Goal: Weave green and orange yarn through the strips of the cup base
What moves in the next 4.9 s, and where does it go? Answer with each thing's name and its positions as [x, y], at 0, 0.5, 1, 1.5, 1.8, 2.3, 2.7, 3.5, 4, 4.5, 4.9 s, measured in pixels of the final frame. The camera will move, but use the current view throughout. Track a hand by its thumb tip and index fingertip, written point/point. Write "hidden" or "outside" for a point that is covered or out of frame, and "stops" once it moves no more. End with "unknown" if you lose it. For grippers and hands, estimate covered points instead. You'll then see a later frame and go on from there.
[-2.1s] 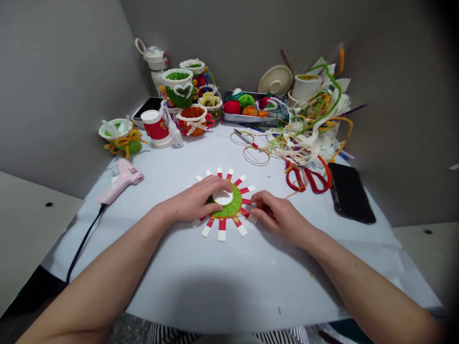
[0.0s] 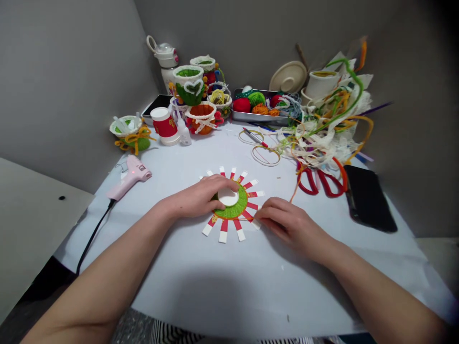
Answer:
orange yarn strand: [269, 216] [270, 224] [262, 208] [260, 207] [262, 219] [263, 235] [262, 213] [261, 208] [260, 237] [260, 214] [259, 206]
left hand: [222, 204]/[240, 194] [221, 207]/[238, 197] [224, 208]/[239, 198] [231, 208]/[241, 189] [223, 204]/[241, 192] [222, 207]/[241, 196] [222, 207]/[241, 198] [229, 205]/[243, 190] [221, 204]/[239, 195] [220, 204]/[238, 196] [229, 210]/[240, 194]
right hand: [263, 217]/[254, 222] [270, 229]/[265, 238] [259, 206]/[260, 212] [260, 209]/[257, 212] [267, 219]/[258, 224] [270, 233]/[267, 246] [262, 212]/[263, 219] [262, 208]/[260, 212] [265, 237]/[264, 248] [263, 213]/[261, 219] [261, 207]/[261, 213]

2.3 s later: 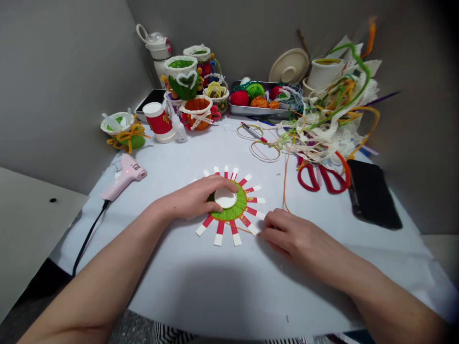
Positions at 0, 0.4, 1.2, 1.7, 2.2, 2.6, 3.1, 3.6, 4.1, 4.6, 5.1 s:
orange yarn strand: [262, 234] [260, 212] [259, 206] [258, 236] [259, 212] [257, 204] [258, 207] [257, 237] [258, 203] [257, 202] [257, 228]
left hand: [219, 206]/[238, 194] [219, 206]/[239, 196] [226, 204]/[240, 188] [217, 203]/[236, 194] [217, 203]/[236, 195] [226, 209]/[237, 192] [221, 201]/[237, 186] [220, 204]/[236, 192] [218, 204]/[236, 192] [234, 210]/[237, 189] [220, 204]/[236, 191]
right hand: [269, 232]/[266, 245] [261, 210]/[261, 217] [260, 207]/[258, 210] [263, 236]/[262, 248] [261, 211]/[259, 217] [259, 205]/[259, 211] [263, 210]/[257, 213] [265, 238]/[259, 249] [260, 205]/[258, 211] [259, 204]/[258, 209] [263, 227]/[257, 234]

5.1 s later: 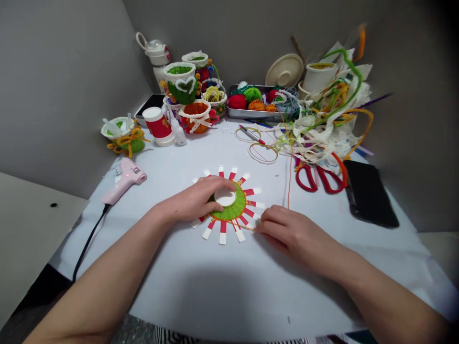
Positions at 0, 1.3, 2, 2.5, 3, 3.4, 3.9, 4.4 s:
orange yarn strand: [257, 229] [257, 208] [255, 238] [257, 209] [256, 208] [256, 220] [263, 231] [262, 233]
left hand: [220, 206]/[236, 193] [232, 208]/[234, 191] [221, 205]/[235, 194] [221, 205]/[235, 195] [235, 211]/[236, 190] [223, 205]/[239, 194] stops
right hand: [263, 228]/[257, 236] [257, 208]/[257, 213] [263, 238]/[265, 251] [258, 210]/[258, 216] [256, 208]/[256, 214] [263, 220]/[257, 225] [267, 234]/[265, 246] [270, 232]/[269, 244]

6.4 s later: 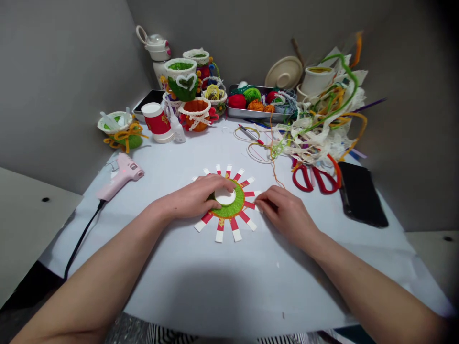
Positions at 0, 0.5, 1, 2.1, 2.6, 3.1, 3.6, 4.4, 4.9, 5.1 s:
orange yarn strand: [257, 201] [256, 199] [256, 232] [257, 237] [257, 208] [253, 187] [269, 121] hidden hidden hidden
left hand: [216, 203]/[234, 195] [231, 208]/[236, 187] [217, 201]/[235, 192] [217, 206]/[233, 193] [217, 206]/[233, 195] [234, 217]/[234, 201] [235, 221]/[234, 201] [235, 224]/[234, 201] [235, 221]/[235, 200] [235, 221]/[235, 200]
right hand: [259, 201]/[258, 206] [257, 201]/[256, 205] [262, 229]/[256, 235] [270, 247]/[262, 254] [265, 210]/[258, 215] [256, 191]/[251, 191] [289, 11]/[291, 34] unknown

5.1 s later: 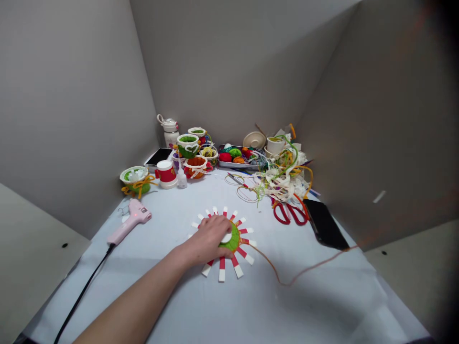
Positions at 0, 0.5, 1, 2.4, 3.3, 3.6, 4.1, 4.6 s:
orange yarn strand: hidden [299, 290] [300, 254] [276, 269] [268, 265] [250, 248] [253, 245] [261, 248]
left hand: [233, 256]/[231, 236] [234, 259]/[231, 237] [234, 264]/[231, 237] [233, 256]/[231, 236] [232, 243]/[233, 239] [223, 237]/[232, 241] [219, 235]/[231, 231] [212, 238]/[228, 231]

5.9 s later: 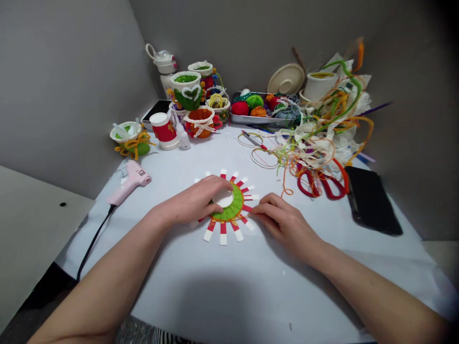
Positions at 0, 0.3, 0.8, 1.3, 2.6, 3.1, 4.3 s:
orange yarn strand: [276, 199] [278, 212] [279, 205] [279, 194] [282, 212] [283, 193] [283, 212]
left hand: [221, 207]/[235, 194] [219, 209]/[235, 197] [219, 209]/[234, 198] [220, 210]/[235, 198] [223, 208]/[240, 202] [220, 209]/[238, 203] [221, 206]/[236, 196]
right hand: [257, 212]/[250, 215] [258, 235]/[251, 240] [261, 229]/[257, 234] [253, 210]/[253, 216] [264, 243]/[265, 256] [255, 209]/[257, 216] [261, 242]/[258, 251]

